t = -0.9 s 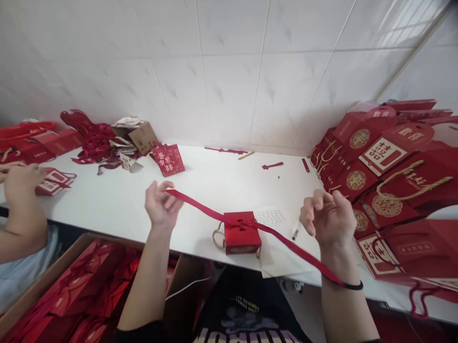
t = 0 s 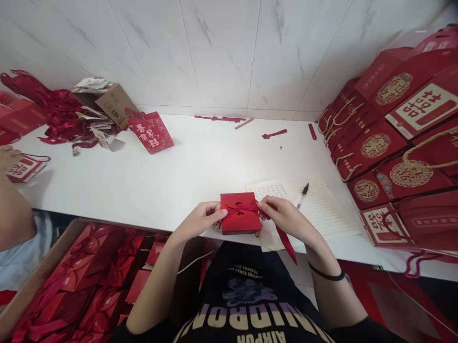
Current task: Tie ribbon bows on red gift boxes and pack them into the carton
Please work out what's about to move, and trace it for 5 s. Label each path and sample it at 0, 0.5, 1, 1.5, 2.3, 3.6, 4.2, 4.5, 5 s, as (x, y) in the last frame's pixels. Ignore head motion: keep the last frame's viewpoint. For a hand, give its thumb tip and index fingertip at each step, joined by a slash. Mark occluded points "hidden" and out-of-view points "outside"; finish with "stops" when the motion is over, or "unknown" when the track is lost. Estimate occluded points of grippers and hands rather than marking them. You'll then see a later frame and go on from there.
left hand: (230, 210)/(214, 220) (227, 214)/(213, 223) (224, 211)/(212, 222) (227, 209)/(220, 221) (230, 208)/(236, 215) (234, 205)/(241, 212) (231, 200)/(236, 217) (230, 200)/(235, 217) (222, 208)/(227, 217)
right hand: (256, 203)/(263, 217) (260, 208)/(267, 219) (266, 208)/(273, 222) (240, 207)/(236, 209) (240, 208)/(239, 198) (241, 204)/(241, 205) (244, 214)/(238, 213) (248, 211)/(239, 212) (256, 208)/(251, 212)

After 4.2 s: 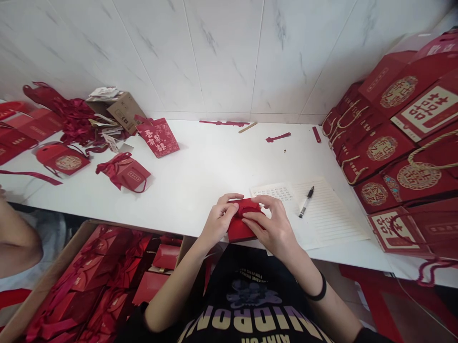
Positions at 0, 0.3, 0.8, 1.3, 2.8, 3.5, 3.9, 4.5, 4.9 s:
left hand: (237, 203)/(241, 219) (235, 203)/(240, 220) (228, 210)/(232, 219) (240, 212)/(241, 214) (227, 211)/(223, 222) (229, 209)/(222, 223) (228, 210)/(222, 223) (227, 211)/(223, 223) (228, 209)/(228, 208)
right hand: (249, 216)/(244, 215) (253, 213)/(245, 215) (261, 211)/(256, 215) (260, 211)/(254, 217) (249, 212)/(253, 223) (252, 209)/(265, 221) (257, 207)/(266, 219) (262, 207)/(270, 218) (267, 201)/(265, 214)

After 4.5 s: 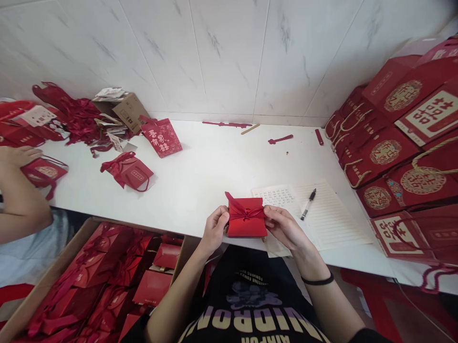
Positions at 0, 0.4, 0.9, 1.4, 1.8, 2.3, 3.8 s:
red satin ribbon: (245, 212) (246, 211) (254, 208) (250, 206) (248, 207) (246, 204) (248, 208)
left hand: (228, 211)/(224, 224) (229, 210)/(229, 209) (247, 212)/(248, 211) (247, 213)/(249, 213) (246, 213)/(247, 214) (247, 213)/(249, 214) (236, 220)/(227, 211)
right hand: (263, 208)/(271, 220) (269, 203)/(266, 216) (269, 196)/(272, 200) (246, 173)/(254, 180) (226, 196)/(231, 198) (234, 179)/(234, 179) (273, 199)/(270, 205)

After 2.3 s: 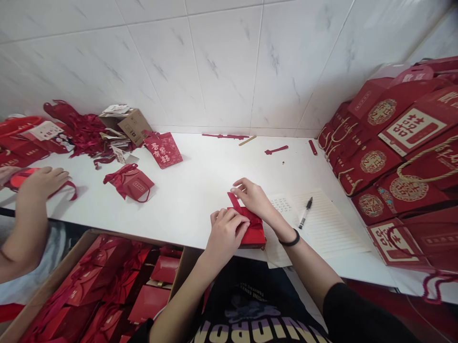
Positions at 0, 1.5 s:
left hand: (246, 222)/(249, 224) (236, 229)/(227, 221)
right hand: (233, 189)/(233, 188) (272, 208)/(269, 214)

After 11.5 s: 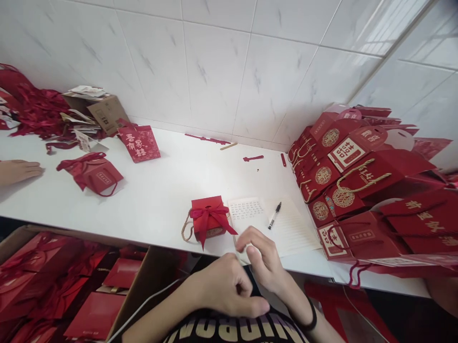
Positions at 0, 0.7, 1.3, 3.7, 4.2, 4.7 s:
left hand: (250, 296)/(222, 301) (256, 297)/(231, 313) (246, 301)/(218, 299) (234, 260)/(242, 276) unknown
right hand: (262, 251)/(252, 275) (215, 258)/(211, 292) (212, 325)/(196, 259) unknown

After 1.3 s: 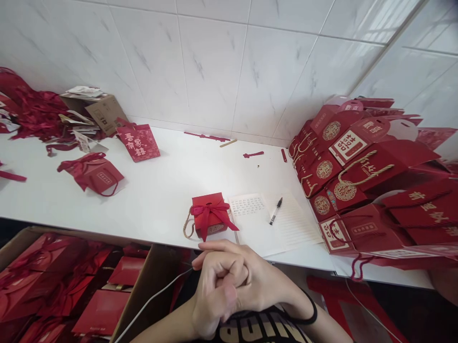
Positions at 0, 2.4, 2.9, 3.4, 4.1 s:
left hand: (246, 287)/(220, 288) (234, 251)/(243, 267) unknown

